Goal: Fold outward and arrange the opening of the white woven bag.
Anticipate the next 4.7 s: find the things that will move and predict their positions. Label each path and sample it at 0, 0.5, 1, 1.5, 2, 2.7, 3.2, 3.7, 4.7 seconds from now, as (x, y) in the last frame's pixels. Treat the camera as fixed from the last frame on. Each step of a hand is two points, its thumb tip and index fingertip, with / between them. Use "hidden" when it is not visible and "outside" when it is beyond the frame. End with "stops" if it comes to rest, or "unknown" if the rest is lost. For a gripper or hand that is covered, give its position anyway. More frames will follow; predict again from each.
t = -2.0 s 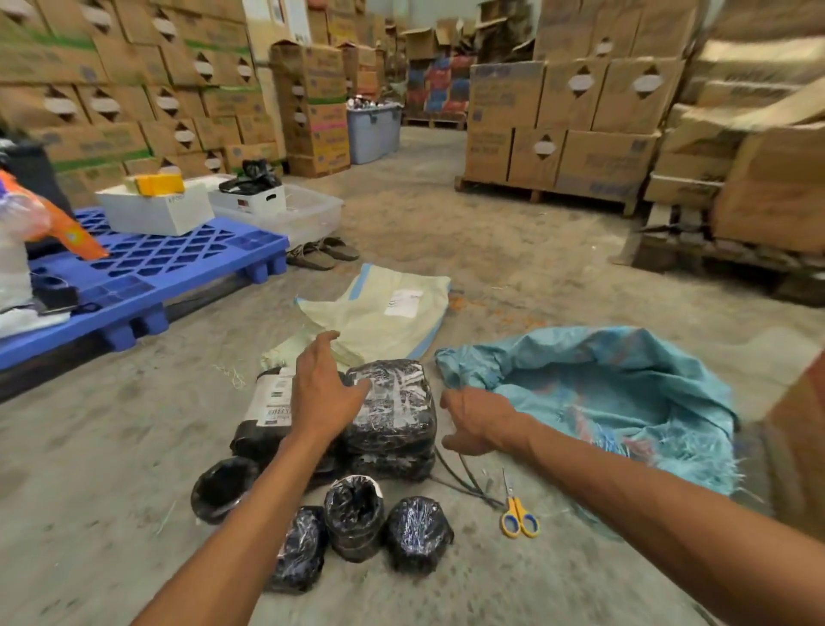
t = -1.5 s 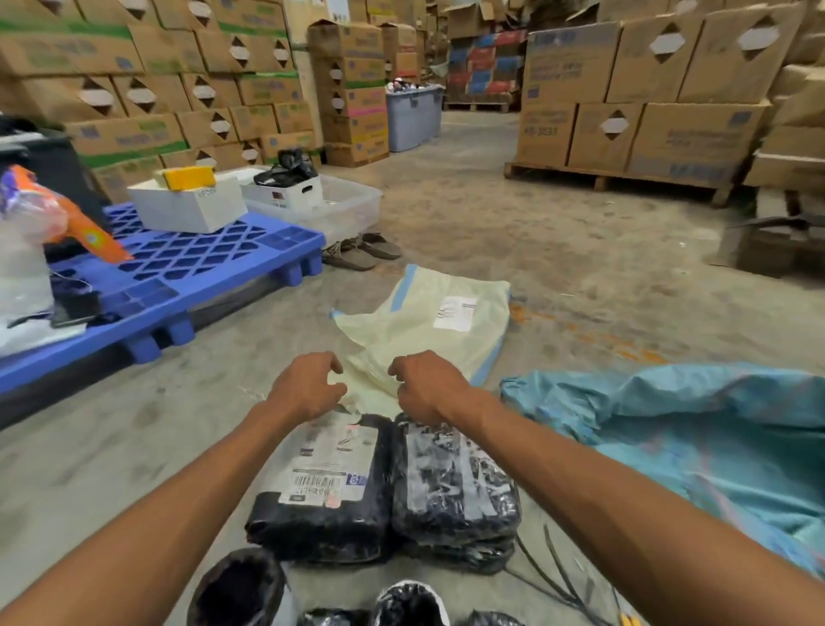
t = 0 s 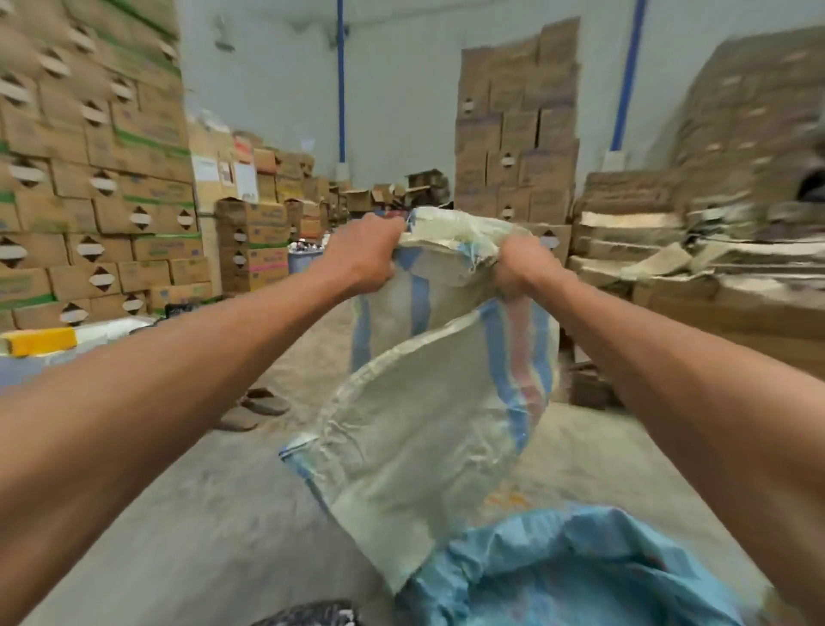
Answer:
white woven bag with blue and red stripes: (425, 381) (535, 438) (522, 432) (443, 432) (417, 407) (435, 462) (482, 590) (500, 577) (490, 556)
left hand: (389, 254)/(394, 244) (495, 257)/(501, 257) (498, 232)/(492, 234) (410, 199)/(354, 207) (314, 253)/(303, 250) (276, 489)/(281, 494) (344, 456)/(325, 471) (410, 413)/(387, 419) (394, 430)/(397, 439)
right hand: (506, 283)/(504, 276) (632, 294)/(649, 316) (511, 307)/(526, 301) (456, 268)/(454, 277) (489, 248)/(500, 252) (566, 602)/(566, 594) (595, 507)/(570, 501) (448, 501)/(457, 498) (463, 456)/(456, 460)

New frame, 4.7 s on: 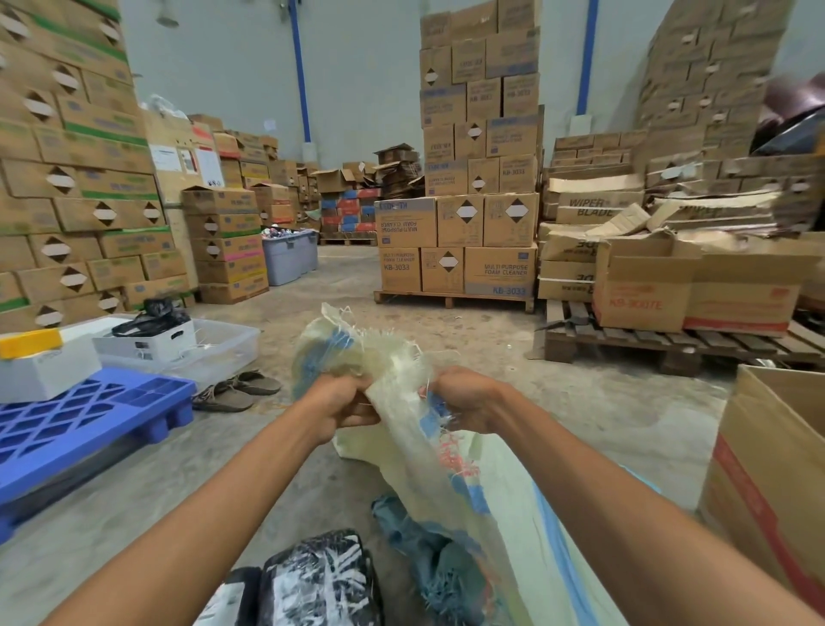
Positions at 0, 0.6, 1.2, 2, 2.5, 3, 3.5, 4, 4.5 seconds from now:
white woven bag with blue and red stripes: (464, 484) (432, 482) (413, 503) (443, 479) (448, 492) (452, 517) (425, 520) (431, 504) (414, 498)
left hand: (372, 385)/(376, 393) (358, 404)/(364, 407) (306, 355)/(272, 347) (359, 361)/(385, 361) (329, 395)/(326, 404) (307, 415)/(306, 412) (410, 390)/(404, 422) (375, 382)/(374, 386) (377, 412)/(380, 386)
right hand: (432, 400)/(425, 403) (418, 408)/(426, 365) (449, 356)/(437, 376) (431, 355)/(425, 377) (489, 383)/(470, 391) (480, 397)/(484, 406) (434, 375)/(438, 403) (473, 371)/(460, 363) (433, 376)/(428, 385)

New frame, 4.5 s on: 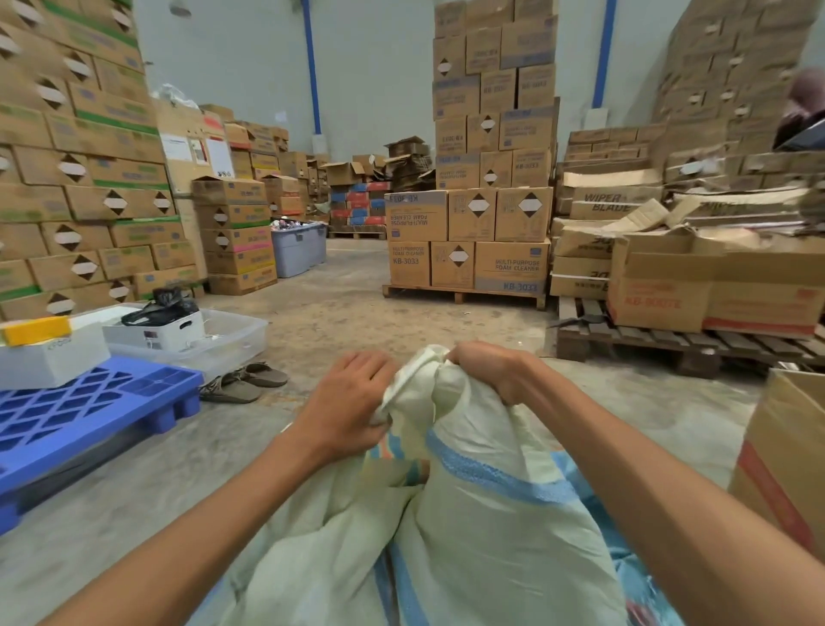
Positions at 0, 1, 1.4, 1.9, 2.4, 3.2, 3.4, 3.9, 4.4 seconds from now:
white woven bag with blue and red stripes: (425, 503) (429, 509) (422, 525) (396, 520) (393, 518) (406, 525) (389, 499) (379, 486) (375, 494)
left hand: (388, 411)/(392, 383) (286, 388)/(293, 395) (289, 388)/(291, 393) (312, 400)/(318, 408) (282, 397)/(287, 404) (357, 375)/(360, 384) (338, 337)/(343, 344) (315, 344)/(306, 352) (288, 358)/(281, 370)
right hand: (448, 375)/(442, 384) (502, 338)/(495, 343) (470, 400)/(467, 393) (487, 385)/(473, 393) (473, 415)/(474, 413) (428, 414)/(442, 373) (478, 386)/(499, 368) (462, 375)/(458, 403) (489, 396)/(510, 392)

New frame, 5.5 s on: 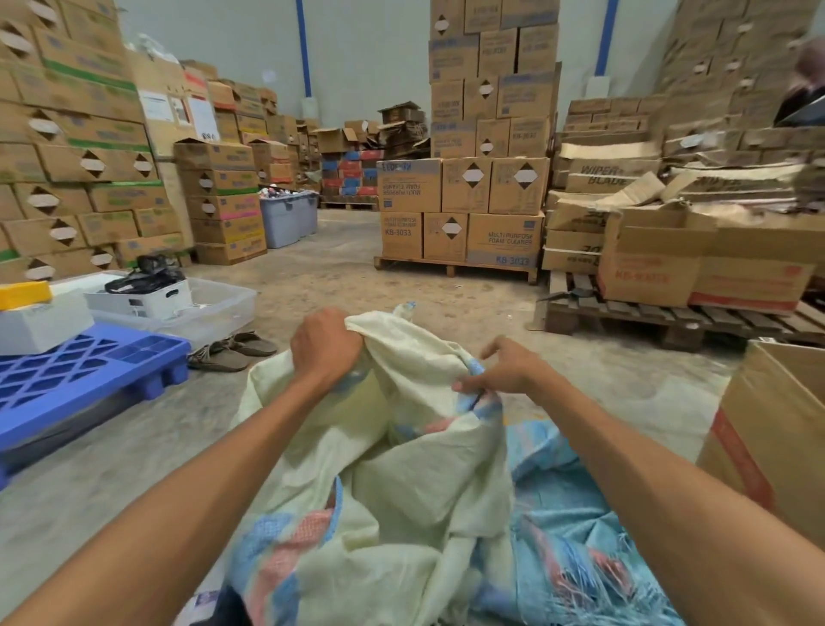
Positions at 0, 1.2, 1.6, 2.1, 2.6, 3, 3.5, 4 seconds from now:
white woven bag with blue and red stripes: (374, 471) (378, 467) (374, 442) (394, 461) (403, 404) (405, 442) (392, 454) (382, 381)
left hand: (346, 328)/(350, 339) (251, 348)/(248, 355) (265, 341)/(267, 339) (370, 320)/(370, 325) (314, 246)/(310, 257) (331, 318)/(320, 317) (376, 285)/(371, 292) (290, 250)/(285, 251)
right hand: (456, 390)/(485, 370) (442, 371)/(437, 387) (485, 353)/(476, 354) (421, 298)/(421, 322) (484, 329)/(483, 317) (503, 317)/(493, 334) (433, 256)/(454, 289) (458, 350)/(427, 278)

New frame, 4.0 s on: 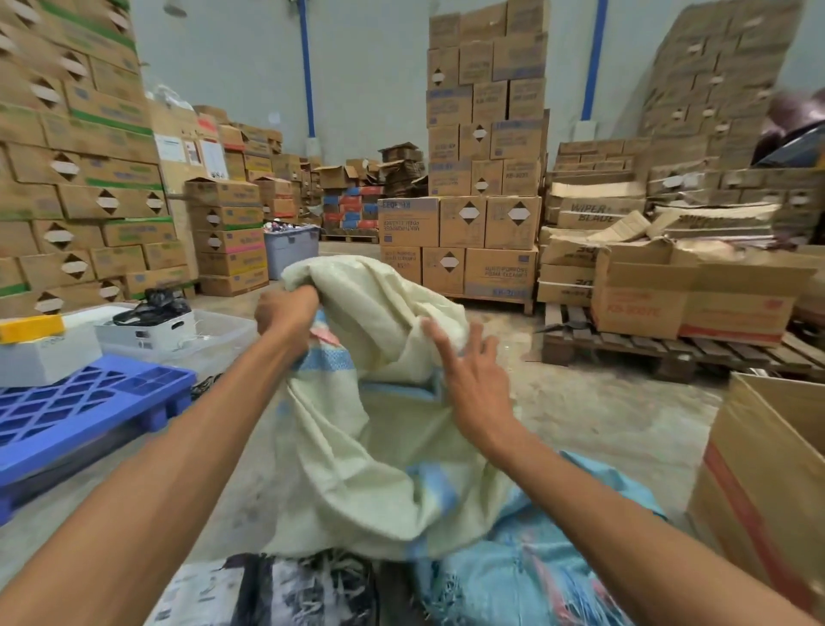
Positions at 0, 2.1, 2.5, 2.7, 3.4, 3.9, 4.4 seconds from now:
white woven bag with blue and red stripes: (387, 413) (383, 511) (369, 483) (374, 485) (355, 575) (391, 447) (397, 499)
left hand: (304, 292)/(299, 293) (246, 392)/(254, 409) (265, 422)/(225, 378) (236, 423)/(222, 384) (305, 503)/(289, 493) (303, 389)/(313, 390) (286, 408)/(289, 434)
right hand: (457, 383)/(428, 318) (498, 417)/(488, 439) (508, 421)/(503, 399) (537, 412)/(540, 408) (436, 551)/(466, 521) (468, 380)/(457, 377) (545, 404)/(528, 405)

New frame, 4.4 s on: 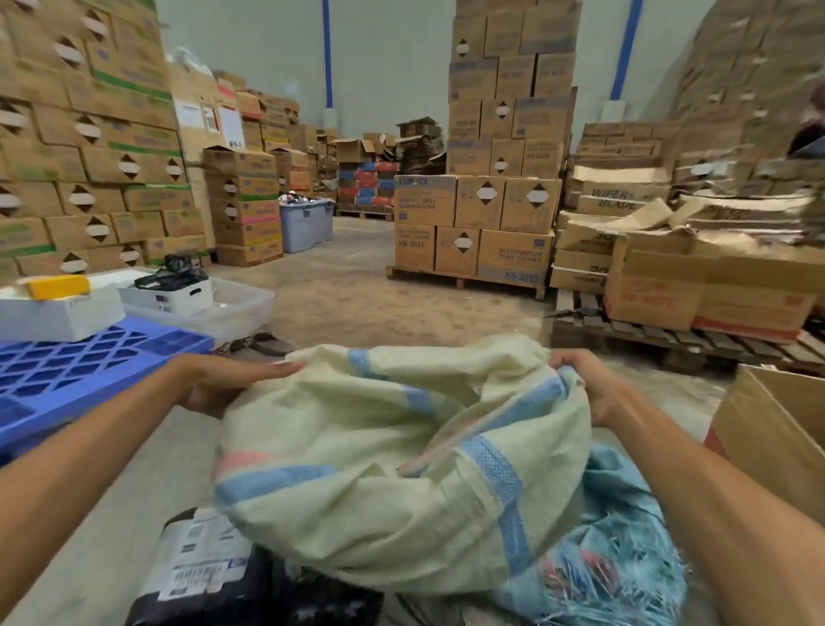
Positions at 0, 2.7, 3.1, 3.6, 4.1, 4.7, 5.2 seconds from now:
white woven bag with blue and red stripes: (406, 458) (367, 465) (366, 434) (367, 451) (350, 476) (369, 448) (372, 441)
left hand: (307, 369)/(308, 395) (229, 413)/(205, 404) (195, 390)/(196, 392) (245, 363)/(237, 379) (220, 386)/(218, 397) (266, 373)/(256, 387) (279, 408)/(274, 346)
right hand: (551, 379)/(535, 379) (514, 450)/(522, 409) (507, 393)/(521, 384) (501, 401)/(493, 411) (477, 458)/(474, 418) (508, 382)/(504, 386) (471, 363)/(475, 379)

